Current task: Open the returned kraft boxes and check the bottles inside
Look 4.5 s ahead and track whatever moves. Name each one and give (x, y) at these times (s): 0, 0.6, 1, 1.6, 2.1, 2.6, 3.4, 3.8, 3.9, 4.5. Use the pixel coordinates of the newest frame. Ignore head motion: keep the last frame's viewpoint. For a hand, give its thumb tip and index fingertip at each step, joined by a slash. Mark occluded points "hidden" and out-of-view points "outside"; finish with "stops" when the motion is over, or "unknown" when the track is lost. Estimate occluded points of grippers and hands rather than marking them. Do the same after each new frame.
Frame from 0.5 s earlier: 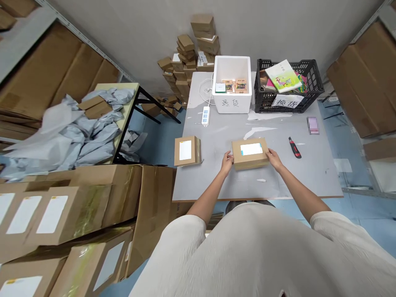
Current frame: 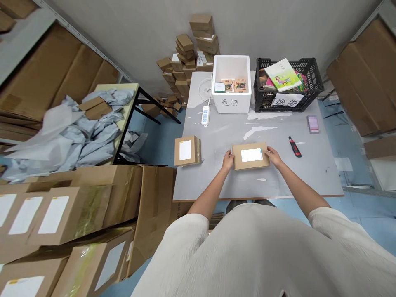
rectangular taped kraft box: (251, 156) (251, 151) (251, 154) (242, 151) (227, 152) (251, 148) (241, 149) (234, 151) (234, 152) (247, 156)
left hand: (235, 153)/(231, 149) (235, 150)/(232, 146) (236, 161)/(233, 152) (240, 158)/(233, 149) (215, 153)/(214, 149) (241, 150)/(239, 144) (238, 149)/(230, 142) (221, 150)/(217, 146) (221, 151)/(219, 148) (230, 153)/(230, 151)
right hand: (265, 151)/(264, 148) (267, 149)/(266, 146) (271, 154)/(268, 154) (268, 153)/(265, 152) (241, 153)/(238, 152) (263, 148)/(263, 145) (261, 153)/(260, 150) (250, 156)/(249, 153) (250, 155)/(249, 152) (264, 154)/(264, 152)

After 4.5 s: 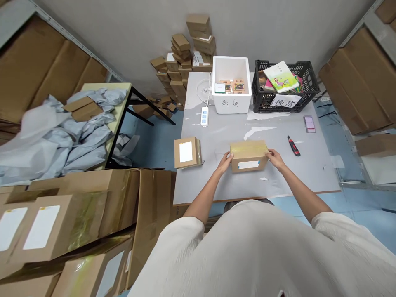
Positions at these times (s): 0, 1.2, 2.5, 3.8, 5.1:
red and black utility knife: (294, 146) (291, 142) (244, 157) (247, 154) (280, 151)
left hand: (233, 153)/(231, 151) (237, 161)/(231, 159) (239, 164)/(236, 154) (237, 162)/(235, 153) (236, 162)/(233, 153)
right hand: (266, 153)/(265, 151) (288, 149)/(291, 146) (248, 157)/(249, 158) (252, 155)/(253, 156) (278, 152)/(278, 153)

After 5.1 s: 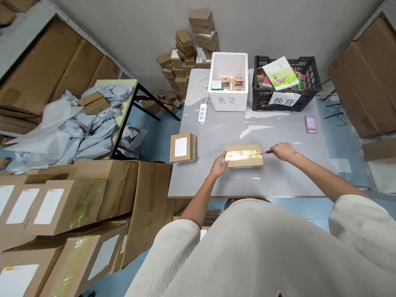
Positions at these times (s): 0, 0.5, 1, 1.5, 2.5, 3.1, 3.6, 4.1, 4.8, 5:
red and black utility knife: (271, 152) (280, 151) (274, 152) (271, 154) (278, 160) (272, 159) (271, 159) (272, 159) (259, 142) (258, 144)
left hand: (228, 160)/(226, 151) (249, 163)/(250, 152) (253, 165)/(255, 155) (253, 167)/(255, 156) (252, 155)/(255, 145) (252, 154)/(254, 146) (252, 156)/(253, 148) (252, 158)/(253, 149) (244, 171)/(244, 158) (237, 167)/(236, 156)
right hand: (270, 152)/(271, 153) (281, 153)/(281, 154) (274, 154)/(273, 155) (270, 158)/(271, 158) (276, 157)/(273, 160) (272, 161)/(267, 155) (271, 162)/(267, 156) (272, 162)/(269, 157) (257, 145)/(255, 143) (256, 146)/(255, 145)

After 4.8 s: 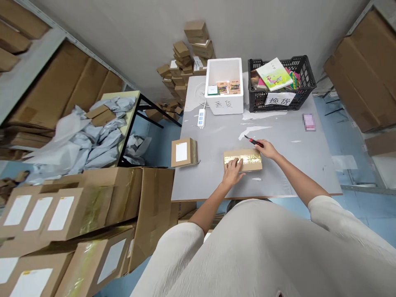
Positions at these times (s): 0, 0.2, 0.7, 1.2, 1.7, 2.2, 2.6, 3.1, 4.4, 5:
rectangular taped kraft box: (243, 160) (243, 159) (241, 156) (237, 154) (234, 155) stops
red and black utility knife: (256, 143) (255, 144) (254, 154) (250, 138) (255, 158) (264, 153) (263, 154) (260, 155) (261, 161) (261, 160)
left hand: (243, 173)/(243, 159) (237, 169)/(235, 157) (234, 157)/(233, 151) (244, 171)/(241, 150) (236, 167)/(244, 154) (244, 168)/(247, 158) (245, 170)/(247, 159) (245, 169)/(247, 158) (242, 158)/(244, 149) (242, 156)/(243, 147)
right hand: (255, 145)/(253, 144) (254, 147)/(253, 146) (252, 155)/(252, 156) (249, 141)/(250, 142) (254, 158)/(254, 160) (264, 156)/(265, 156) (264, 155)/(263, 155) (261, 158)/(261, 158) (262, 163)/(259, 158) (261, 162)/(258, 156)

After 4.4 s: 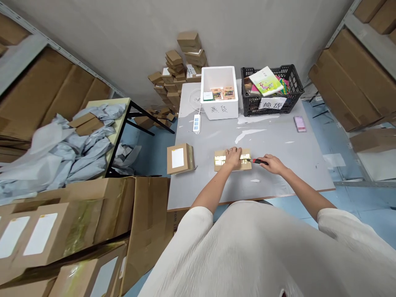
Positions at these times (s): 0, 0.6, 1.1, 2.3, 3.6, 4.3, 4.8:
red and black utility knife: (260, 162) (260, 161) (268, 152) (285, 149) (281, 155) stops
left hand: (240, 160)/(241, 151) (240, 158)/(241, 150) (241, 161)/(242, 151) (234, 172)/(231, 160) (222, 171)/(219, 166) (223, 183)/(221, 170) (222, 180)/(214, 165)
right hand: (261, 164)/(257, 160) (259, 163)/(256, 158) (269, 156)/(268, 150) (280, 153)/(285, 151) (248, 144)/(252, 142) (243, 157)/(247, 154) (242, 160)/(247, 151)

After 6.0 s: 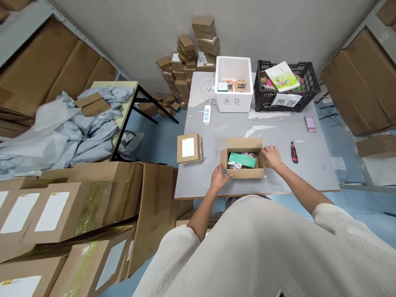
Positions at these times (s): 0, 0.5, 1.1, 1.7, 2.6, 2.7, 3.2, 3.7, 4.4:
rectangular taped kraft box: (244, 160) (245, 160) (245, 160) (245, 157) (243, 129) stops
green product carton: (243, 160) (236, 158) (234, 157) (256, 144) (260, 153) (258, 156) (244, 167) (244, 164) (249, 157)
left hand: (231, 174)/(222, 163) (232, 175)/(222, 163) (232, 175)/(222, 164) (233, 171)/(223, 160) (231, 144)/(217, 135) (231, 151)/(222, 141) (245, 172)/(244, 161) (245, 171)/(243, 158) (250, 164)/(242, 153)
right hand: (264, 156)/(260, 155) (246, 168)/(246, 158) (247, 164)/(246, 155) (265, 153)/(269, 146) (262, 164)/(263, 155) (260, 165)/(259, 156) (244, 173)/(239, 164) (246, 168)/(244, 153) (247, 160)/(250, 151)

